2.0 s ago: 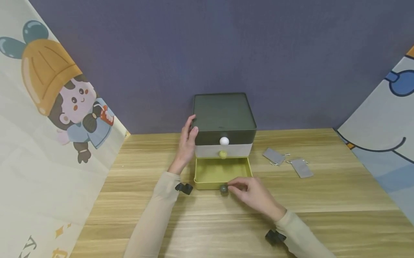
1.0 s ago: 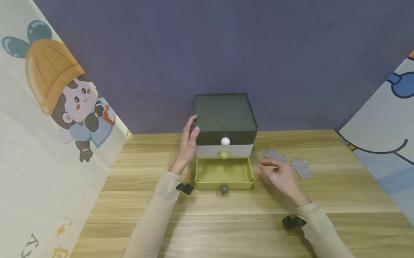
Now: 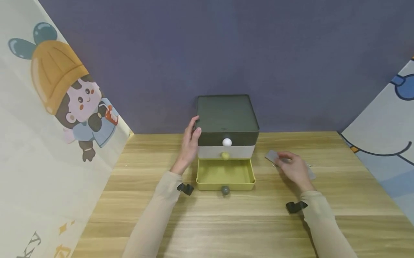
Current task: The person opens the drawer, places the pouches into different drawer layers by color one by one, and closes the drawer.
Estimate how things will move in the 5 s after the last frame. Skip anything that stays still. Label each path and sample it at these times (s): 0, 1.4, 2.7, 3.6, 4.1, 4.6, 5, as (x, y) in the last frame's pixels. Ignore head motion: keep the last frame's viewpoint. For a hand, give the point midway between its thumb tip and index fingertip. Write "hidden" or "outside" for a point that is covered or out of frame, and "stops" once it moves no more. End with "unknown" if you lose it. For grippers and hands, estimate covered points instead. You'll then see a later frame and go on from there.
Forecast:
gray drawstring pouch: (274, 157) (276, 160) (273, 163) (269, 163) (263, 162) (254, 165) (248, 166)
right hand: (279, 157) (280, 163) (276, 165) (274, 168) (268, 169) (260, 173) (254, 172)

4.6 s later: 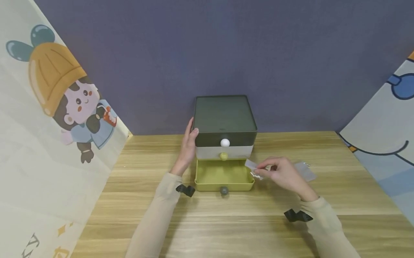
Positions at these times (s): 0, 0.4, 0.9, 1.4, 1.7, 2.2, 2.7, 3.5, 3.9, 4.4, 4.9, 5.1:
gray drawstring pouch: (252, 166) (246, 166) (238, 169) (233, 169) (230, 169) (227, 169) stops
right hand: (258, 173) (252, 172) (246, 173) (238, 174) (235, 173) (232, 173) (232, 171) (248, 167) (255, 167) (266, 168) (276, 168) (279, 167)

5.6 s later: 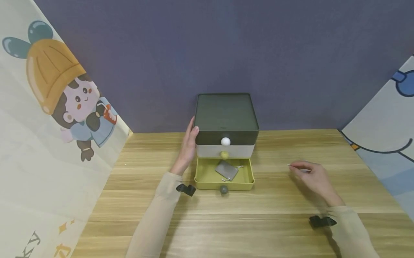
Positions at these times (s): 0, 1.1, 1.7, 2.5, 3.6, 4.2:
gray drawstring pouch: (305, 170) (303, 168) (304, 168) (304, 171) (299, 172) (291, 172)
right hand: (294, 167) (312, 168) (311, 172) (311, 174) (305, 174) (296, 175)

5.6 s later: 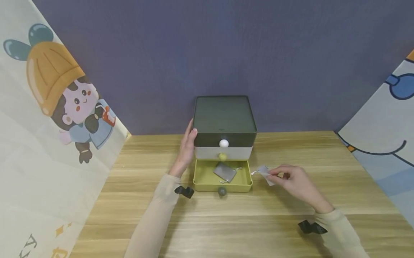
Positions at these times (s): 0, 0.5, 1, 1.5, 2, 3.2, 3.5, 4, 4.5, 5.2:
gray drawstring pouch: (266, 175) (259, 173) (250, 174) (239, 174) (231, 173) (223, 172) stops
right hand: (271, 178) (265, 177) (256, 178) (244, 178) (236, 177) (228, 174) (229, 174) (230, 174) (241, 171) (261, 176)

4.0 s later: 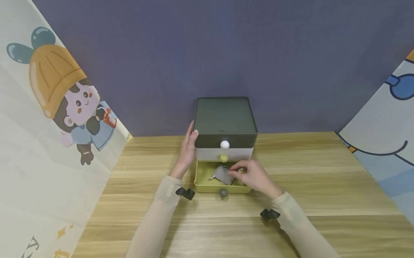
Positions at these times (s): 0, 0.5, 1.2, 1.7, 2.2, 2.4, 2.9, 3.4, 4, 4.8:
left hand: (195, 125) (195, 125) (198, 148) (190, 163) (164, 164) (159, 164) (156, 165) (157, 165) (182, 145) (197, 137)
right hand: (231, 175) (242, 171) (262, 176) (279, 166) (294, 160) (296, 161) (297, 166) (291, 167) (235, 195) (224, 192)

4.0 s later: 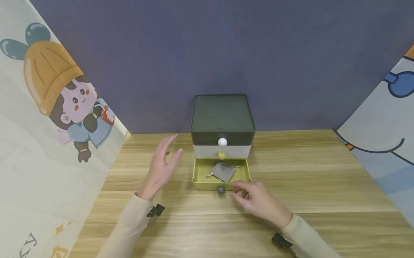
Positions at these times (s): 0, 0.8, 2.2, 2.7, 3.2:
yellow-green drawer with dark knob: (221, 175) (221, 172) (222, 165) stops
left hand: (180, 143) (195, 135) stops
right hand: (232, 193) (222, 190) (222, 175) (221, 171) (221, 168)

